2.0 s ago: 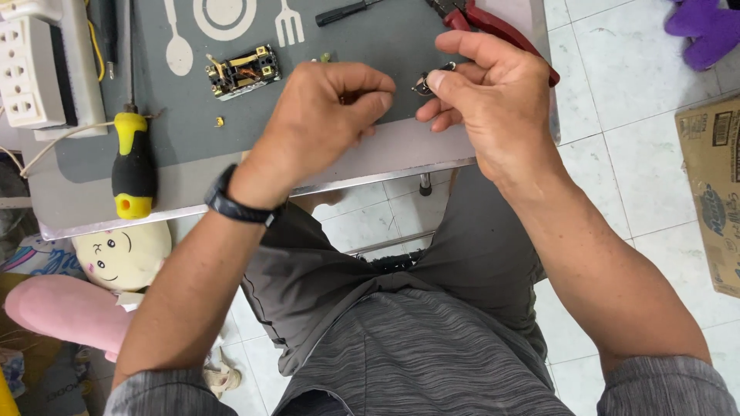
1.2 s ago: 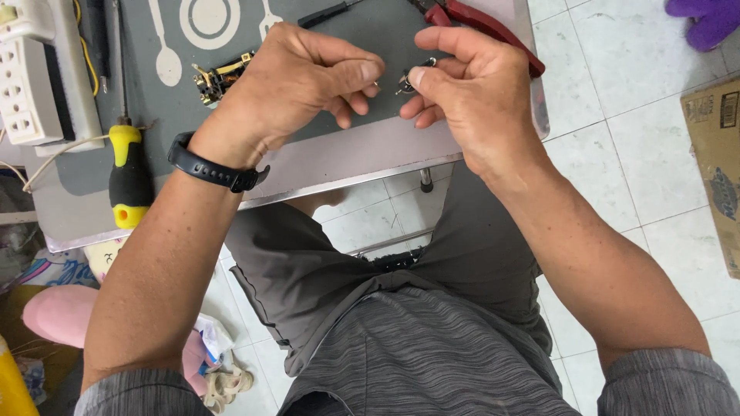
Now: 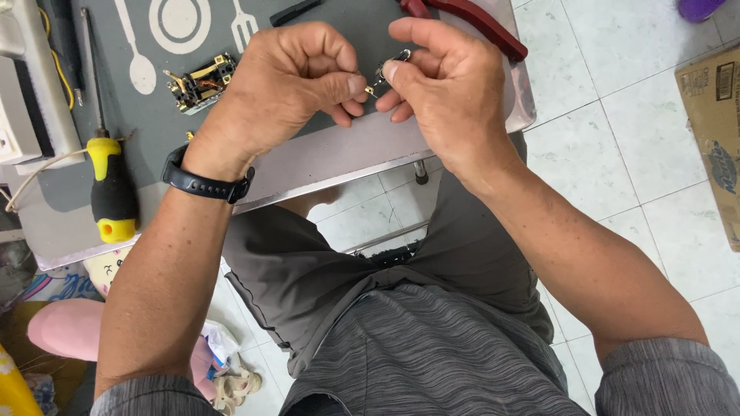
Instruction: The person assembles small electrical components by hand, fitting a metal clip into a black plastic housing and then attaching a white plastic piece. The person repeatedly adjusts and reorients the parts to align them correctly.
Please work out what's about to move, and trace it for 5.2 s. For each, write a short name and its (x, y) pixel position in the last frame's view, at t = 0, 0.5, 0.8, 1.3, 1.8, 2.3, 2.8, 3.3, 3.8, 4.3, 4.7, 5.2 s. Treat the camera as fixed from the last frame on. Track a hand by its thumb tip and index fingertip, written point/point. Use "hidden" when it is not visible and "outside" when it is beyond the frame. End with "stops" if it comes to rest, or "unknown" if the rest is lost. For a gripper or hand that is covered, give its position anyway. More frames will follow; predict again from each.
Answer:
left hand: (368, 86)/(354, 78) (370, 83)/(358, 77) (367, 78)/(357, 71) (370, 81)/(376, 54) (372, 87)/(375, 64) (370, 94)/(370, 71) (361, 96)/(361, 82) (360, 97)/(361, 79) (359, 93)/(364, 77) (358, 87)/(370, 77) (360, 93)/(370, 79) (365, 106)/(364, 78)
right hand: (388, 65)/(387, 27) (389, 66)/(387, 30) (387, 65)/(385, 31) (387, 63)/(387, 30) (385, 64)/(385, 41) (384, 69)/(384, 46) (381, 71)/(381, 53) (381, 68)/(381, 50) (383, 59)/(384, 45) (384, 58)/(380, 47) (387, 66)/(385, 49) (391, 70)/(386, 55)

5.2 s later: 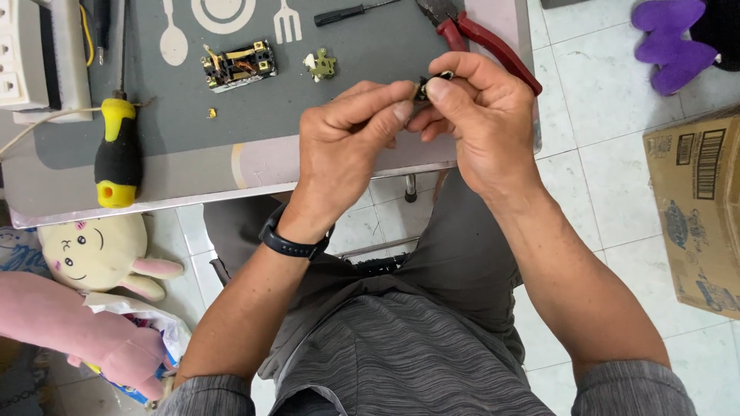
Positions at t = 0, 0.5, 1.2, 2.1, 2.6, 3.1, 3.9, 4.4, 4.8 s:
black plastic housing with spring: (429, 87) (445, 97) (426, 99) (387, 91) (397, 86) (382, 103) (378, 98) (387, 95) (386, 88)
small brass clip: (415, 91) (430, 113) (416, 129) (370, 99) (380, 91) (369, 108) (364, 98) (367, 90) (369, 84)
left hand: (407, 110)/(410, 85) (418, 146)/(414, 115) (416, 146)/(401, 128) (364, 108)/(350, 89) (371, 116)/(358, 85) (378, 122)/(371, 91) (372, 122)/(356, 73) (380, 96)/(376, 80) (395, 77)/(383, 95)
right hand: (433, 83)/(430, 70) (454, 99)/(443, 64) (438, 98)/(412, 51) (392, 84)/(384, 61) (404, 81)/(401, 58) (387, 94)/(383, 79) (392, 90)/(379, 80) (398, 87)/(380, 74) (405, 82)/(386, 70)

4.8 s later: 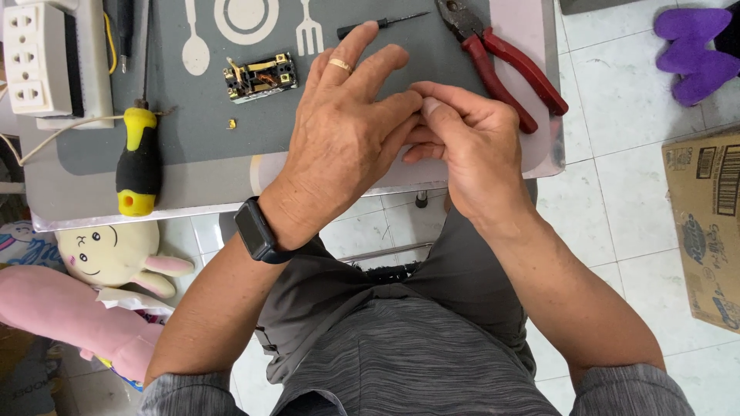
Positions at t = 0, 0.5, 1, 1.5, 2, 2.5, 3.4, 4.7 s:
black plastic housing with spring: (407, 105) (407, 97) (412, 80) (409, 78) (411, 76) (435, 68) (406, 73) (399, 86)
small brass clip: (390, 101) (394, 93) (397, 75) (395, 74) (397, 71) (421, 62) (392, 68) (387, 79)
metal bracket with white plastic piece: (332, 81) (332, 81) (332, 81) (345, 82) (362, 90) (387, 96) (368, 89) (380, 103)
left hand: (418, 97)/(405, 113) (350, 142)/(344, 119) (352, 103)/(338, 66) (349, 103)/(344, 62) (332, 86)/(330, 74) (394, 107)/(371, 102) (356, 102)/(369, 90) (355, 107)/(367, 102)
right hand: (427, 100)/(407, 87) (430, 98)/(414, 84) (438, 77)/(419, 67) (431, 76)/(414, 64) (436, 72)/(419, 60) (461, 67)/(444, 51) (434, 71)/(416, 55) (425, 87)/(413, 71)

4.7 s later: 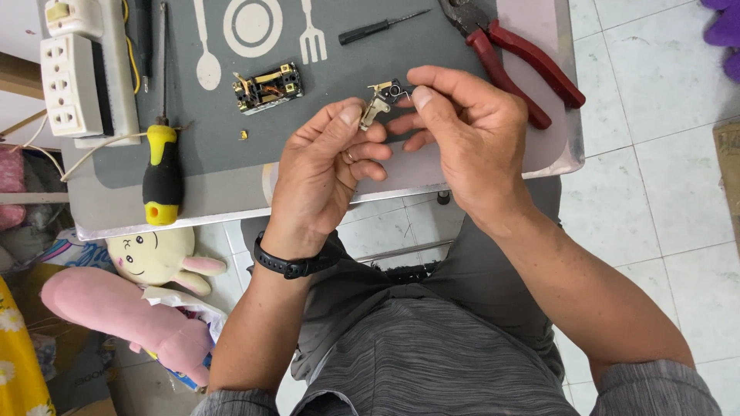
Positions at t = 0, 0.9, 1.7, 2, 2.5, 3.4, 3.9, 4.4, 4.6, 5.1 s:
black plastic housing with spring: (394, 91) (394, 94) (393, 101) (392, 116) (385, 137) (388, 138) (377, 136) (389, 119) (390, 113) (401, 101)
small brass clip: (382, 86) (380, 89) (376, 93) (371, 112) (367, 135) hidden hidden hidden hidden hidden
metal bracket with white plastic piece: (373, 111) (384, 110) (385, 114) (380, 125) (371, 142) (371, 142) (365, 139) (374, 122) (375, 118) (388, 113)
left hand: (353, 115)/(366, 108) (371, 124)/(368, 117) (376, 124)/(374, 122) (382, 145)/(366, 104) (376, 156)/(366, 117) (378, 156)/(358, 116) (379, 155)/(365, 114) (376, 145)/(378, 118) (385, 142)/(361, 96) (402, 134)/(376, 78)
right hand: (419, 91)/(408, 75) (415, 97)/(404, 80) (407, 108)/(402, 91) (409, 125)/(404, 108) (400, 139)/(389, 122) (388, 152)/(384, 125) (386, 146)/(380, 126) (394, 127)/(391, 108) (396, 119)/(386, 103) (409, 107)/(395, 93)

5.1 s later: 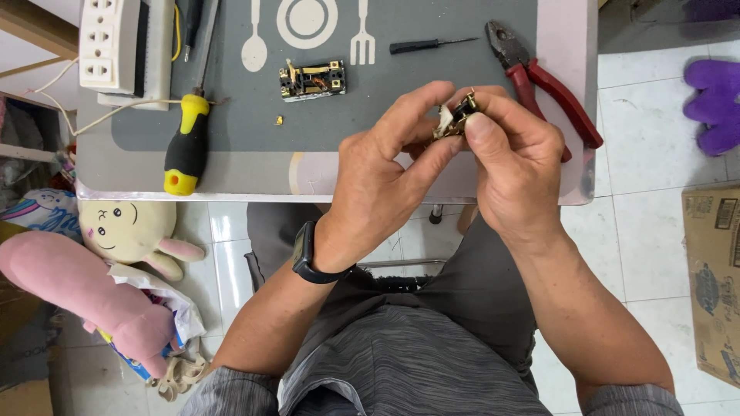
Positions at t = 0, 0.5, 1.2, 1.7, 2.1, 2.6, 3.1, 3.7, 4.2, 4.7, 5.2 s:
black plastic housing with spring: (464, 112) (456, 120) (453, 138) (448, 110) (435, 103) (434, 121) (437, 118) (423, 119) (430, 120) (421, 135) (421, 147)
small brass clip: hidden hidden (436, 125) (432, 96) (422, 94) hidden hidden hidden (422, 111) (406, 132) (409, 154)
metal bracket with white plastic piece: (449, 121) (444, 125) (437, 141) (435, 119) (429, 116) (425, 122) (430, 121) (419, 128) (425, 131) stops
left hand: (456, 142)/(448, 87) (453, 145)/(450, 99) (440, 165)/(445, 110) (429, 135)/(424, 72) (423, 127)/(425, 84) (426, 128)/(435, 120) (431, 132)/(445, 103) (406, 127)/(401, 129) (416, 122)/(423, 123) (409, 143)/(416, 120) (408, 159)/(413, 142)
right hand: (472, 118)/(456, 105) (469, 127)/(455, 106) (470, 136)/(447, 128) (455, 102)/(444, 109) (446, 109)/(439, 96) (442, 119)/(438, 113) (447, 125)/(445, 112) (437, 128)/(455, 149) (442, 131)/(443, 132) (443, 134)/(434, 136) (438, 148)/(435, 140)

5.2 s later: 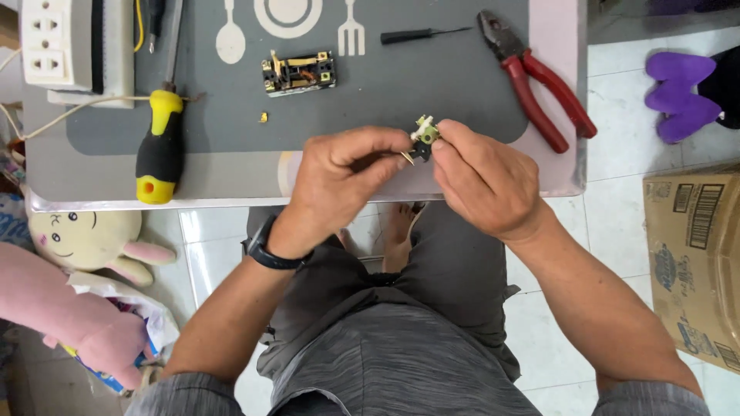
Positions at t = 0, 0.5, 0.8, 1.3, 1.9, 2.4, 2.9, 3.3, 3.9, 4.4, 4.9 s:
black plastic housing with spring: (421, 150) (418, 162) (419, 149) (420, 141) (430, 132) (437, 124) (435, 121) (432, 124) (431, 125) (441, 114) (447, 126)
small brass clip: (407, 157) hidden hidden hidden (419, 135) (425, 124) (424, 132) (424, 138) (421, 138) (421, 137) hidden
metal bracket with white plastic piece: (425, 129) (421, 141) (424, 133) (435, 121) (443, 117) (449, 107) (449, 105) (448, 110) (446, 112) (457, 101) (453, 107)
left hand: (405, 163)/(411, 145) (415, 180)/(411, 161) (409, 154)/(407, 143) (411, 145)/(412, 140) (414, 139)/(419, 134) (422, 137)/(425, 127) (422, 127)/(435, 96) (424, 129)/(430, 121) (416, 128)/(437, 104) (400, 113)/(410, 101) (443, 141)/(447, 113)
right hand: (439, 152)/(436, 144) (435, 161)/(430, 154) (432, 156)/(429, 146) (426, 138)/(428, 150) (432, 133)/(433, 144) (442, 120)/(445, 136) (441, 118)/(444, 132) (435, 122)/(441, 139) (439, 131)/(435, 134) (450, 116)/(451, 124) (461, 108)/(440, 120)

